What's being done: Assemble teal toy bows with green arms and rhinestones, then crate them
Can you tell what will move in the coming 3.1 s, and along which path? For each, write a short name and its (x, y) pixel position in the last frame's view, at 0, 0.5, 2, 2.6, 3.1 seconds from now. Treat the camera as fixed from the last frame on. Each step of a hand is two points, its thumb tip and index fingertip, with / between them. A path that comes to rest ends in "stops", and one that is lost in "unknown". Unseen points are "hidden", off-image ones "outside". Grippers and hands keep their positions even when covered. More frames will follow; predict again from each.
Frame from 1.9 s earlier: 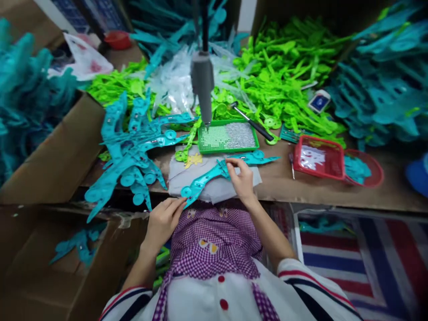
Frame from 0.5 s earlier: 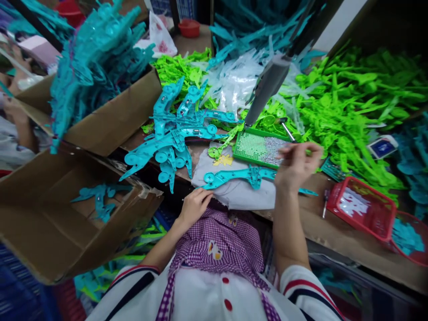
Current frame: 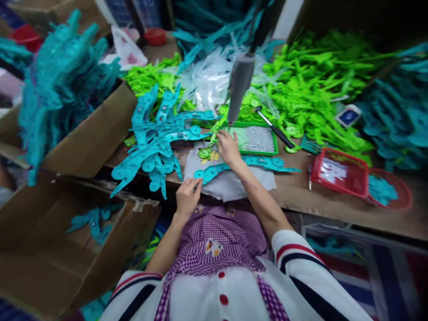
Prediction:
left hand: (200, 181)/(201, 179) (203, 162)/(196, 152) (245, 189)/(246, 181) (245, 192)/(247, 184) (243, 200)/(244, 189)
right hand: (218, 140)/(211, 134) (265, 187)/(264, 182) (265, 189)/(266, 180) (297, 154)/(295, 148) (260, 176)/(265, 164)

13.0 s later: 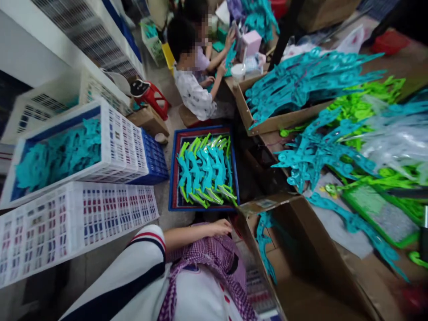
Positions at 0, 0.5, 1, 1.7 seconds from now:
left hand: (235, 234)/(231, 228) (202, 203)/(202, 204) unknown

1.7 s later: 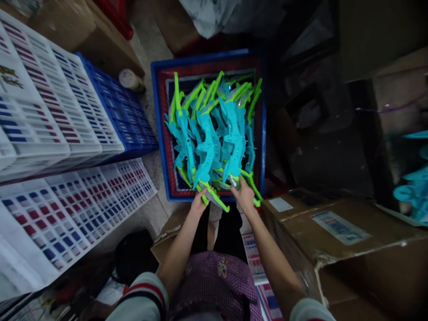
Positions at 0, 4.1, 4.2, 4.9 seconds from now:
bunch of teal and green toy bows: (206, 144) (275, 276) stops
bunch of teal and green toy bows: (233, 136) (296, 265) stops
left hand: (207, 188)/(206, 185) (231, 264)/(232, 259) (215, 245)/(217, 241) (208, 198)/(204, 201)
right hand: (231, 187)/(236, 178) (241, 293)/(239, 281) (232, 285)/(229, 272) (223, 223)/(225, 216)

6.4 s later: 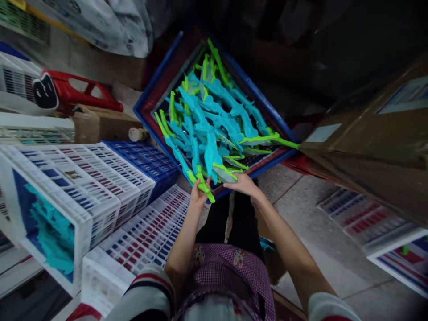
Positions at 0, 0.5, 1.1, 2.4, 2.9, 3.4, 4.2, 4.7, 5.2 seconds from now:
bunch of teal and green toy bows: (186, 147) (185, 150) (185, 153) (150, 190) (188, 234) outside outside outside outside
bunch of teal and green toy bows: (209, 138) (220, 133) (220, 134) (222, 217) (277, 291) outside outside outside (416, 240)
right hand: (223, 185)/(226, 178) (232, 181)/(236, 183) (257, 160)/(253, 151) outside/(268, 294) outside outside outside (427, 246)/(410, 244) (414, 265)/(397, 253)

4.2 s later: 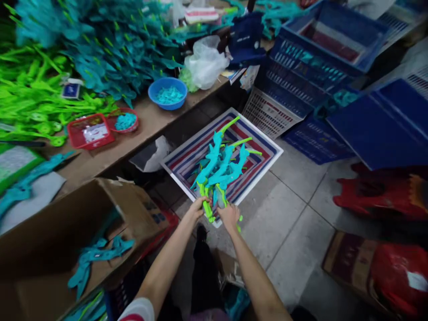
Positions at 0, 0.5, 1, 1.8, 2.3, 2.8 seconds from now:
bunch of teal and green toy bows: (201, 207) (213, 169) (215, 168) (215, 168) (215, 168) hidden
bunch of teal and green toy bows: (233, 169) (227, 171) (226, 180) (226, 180) (226, 180) hidden
right hand: (219, 205)/(223, 205) (219, 190)/(222, 191) (213, 218)/(213, 217) outside outside outside

